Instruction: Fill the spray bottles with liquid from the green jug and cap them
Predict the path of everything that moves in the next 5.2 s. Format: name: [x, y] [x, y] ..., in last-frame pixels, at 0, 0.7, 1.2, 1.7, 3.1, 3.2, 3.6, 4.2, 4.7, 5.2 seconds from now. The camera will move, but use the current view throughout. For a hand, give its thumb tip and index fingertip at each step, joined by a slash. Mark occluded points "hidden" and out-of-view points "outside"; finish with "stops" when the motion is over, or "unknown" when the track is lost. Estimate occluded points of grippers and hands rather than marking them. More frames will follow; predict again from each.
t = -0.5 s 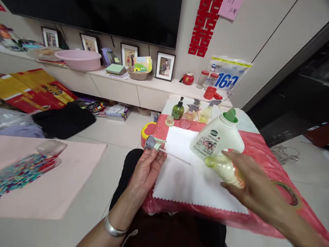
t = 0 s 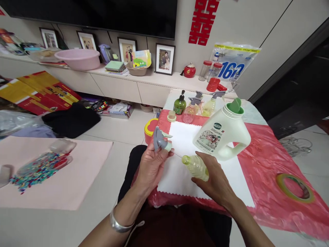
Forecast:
yellow ribbed bottle: [196, 167] [182, 167] [183, 168] [186, 171] stops
gray trigger spray head with tube: [161, 141] [179, 149] [184, 154] [188, 157] [191, 164] [189, 164] [187, 162] [188, 162] [186, 163] [185, 158]
left hand: [169, 149]/[165, 141] [181, 159]/[180, 152] [184, 163]/[185, 155] [185, 163]/[188, 155] [185, 162]/[186, 158] [183, 161]/[186, 159] [187, 162]/[186, 156] [185, 160]/[184, 159] [185, 163]/[180, 156] [185, 162]/[181, 155]
right hand: [197, 175]/[196, 154] [176, 175]/[183, 152] [187, 162]/[182, 152] [188, 164]/[186, 155] [190, 166]/[187, 158] [189, 167]/[188, 159] [192, 165]/[188, 154] [192, 166]/[187, 158] [191, 167]/[184, 158] [189, 168]/[185, 157]

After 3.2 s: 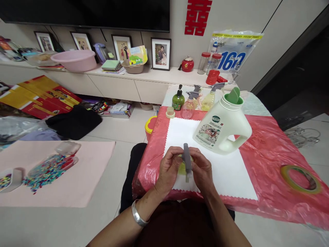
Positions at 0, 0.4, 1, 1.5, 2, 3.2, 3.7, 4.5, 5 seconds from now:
yellow ribbed bottle: [183, 167] [185, 166] [184, 167] [183, 168] [183, 167] [179, 166] [182, 120] [182, 123] [182, 123]
gray trigger spray head with tube: [187, 159] [186, 157] [187, 157] [184, 158] [183, 154] [182, 156] [182, 106] stops
pale green jug: [222, 126] [222, 126] [222, 126] [222, 126] [222, 126] [222, 126] [222, 126] [222, 128] [232, 130]
left hand: [181, 157]/[184, 154] [184, 158]/[184, 151] [183, 156]/[182, 155] [183, 158]/[178, 152] [183, 158]/[179, 150] [189, 174]/[186, 153] [188, 126]/[179, 114] [186, 128]/[177, 117] [186, 128]/[177, 117]

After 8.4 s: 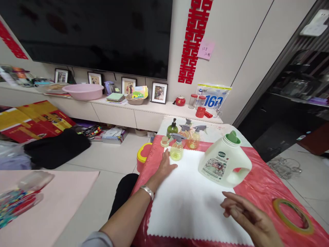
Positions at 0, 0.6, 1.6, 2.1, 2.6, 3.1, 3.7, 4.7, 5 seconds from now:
yellow ribbed bottle: [176, 152] [176, 152] [176, 152] [176, 152] [176, 152] [176, 152] [176, 152] [177, 151] [180, 158]
left hand: [176, 165]/[169, 149] [168, 185]/[171, 192] [168, 190]/[167, 216] [169, 192]/[167, 216] [169, 192]/[168, 218] [170, 192]/[168, 218] [171, 192]/[169, 218] [185, 159]/[172, 143] [183, 166]/[177, 151]
right hand: [231, 210]/[225, 196] [199, 200]/[188, 205] [192, 196]/[191, 217] [192, 198]/[189, 219] [192, 199]/[190, 222] [192, 199]/[190, 222] [192, 199]/[189, 223] [198, 203]/[188, 221] [200, 201]/[193, 206]

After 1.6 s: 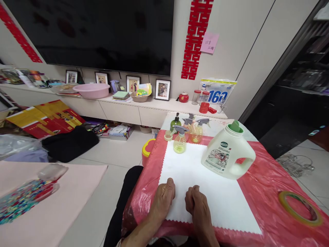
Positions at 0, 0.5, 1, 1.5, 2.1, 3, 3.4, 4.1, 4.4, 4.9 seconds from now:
yellow ribbed bottle: [179, 144] [179, 144] [179, 144] [179, 144] [179, 144] [180, 143] [183, 150] [181, 180] stops
gray trigger spray head with tube: [180, 130] [180, 130] [180, 130] [180, 130] [180, 130] [179, 130] [182, 135] [183, 163] [183, 165] [185, 166]
left hand: [170, 176]/[170, 201] [171, 178]/[170, 201] [172, 178]/[170, 202] [172, 178]/[171, 202] [173, 178]/[172, 203] [187, 152]/[175, 136] [186, 158]/[179, 144] [189, 182]/[180, 166] [190, 183]/[182, 167] [189, 182]/[185, 171]
right hand: [194, 183]/[193, 204] [194, 185]/[191, 205] [194, 186]/[192, 207] [194, 185]/[192, 207] [193, 185]/[191, 208] [199, 189]/[190, 206] [201, 187]/[194, 193] [180, 168]/[184, 163] [183, 170]/[186, 160] [180, 172]/[183, 160]

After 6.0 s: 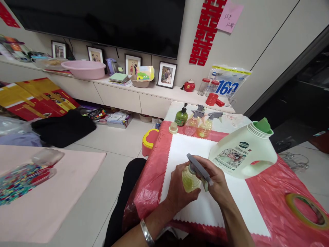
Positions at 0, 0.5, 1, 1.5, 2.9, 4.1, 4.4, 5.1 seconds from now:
yellow ribbed bottle: [191, 180] [193, 180] [191, 179] [190, 176] [189, 172] stops
gray trigger spray head with tube: [199, 169] [218, 115] [178, 143] stops
pale green jug: [242, 152] [242, 152] [242, 152] [241, 152] [271, 189] [259, 183] stops
left hand: [196, 189]/[190, 165] [196, 192]/[188, 166] [193, 189]/[187, 165] [193, 181]/[181, 162] [193, 181]/[183, 161] stops
right hand: [198, 171]/[194, 158] [209, 122]/[207, 117] [188, 140]/[189, 137] [265, 164]/[267, 156] [300, 184]/[284, 173] [281, 178]/[275, 169] stops

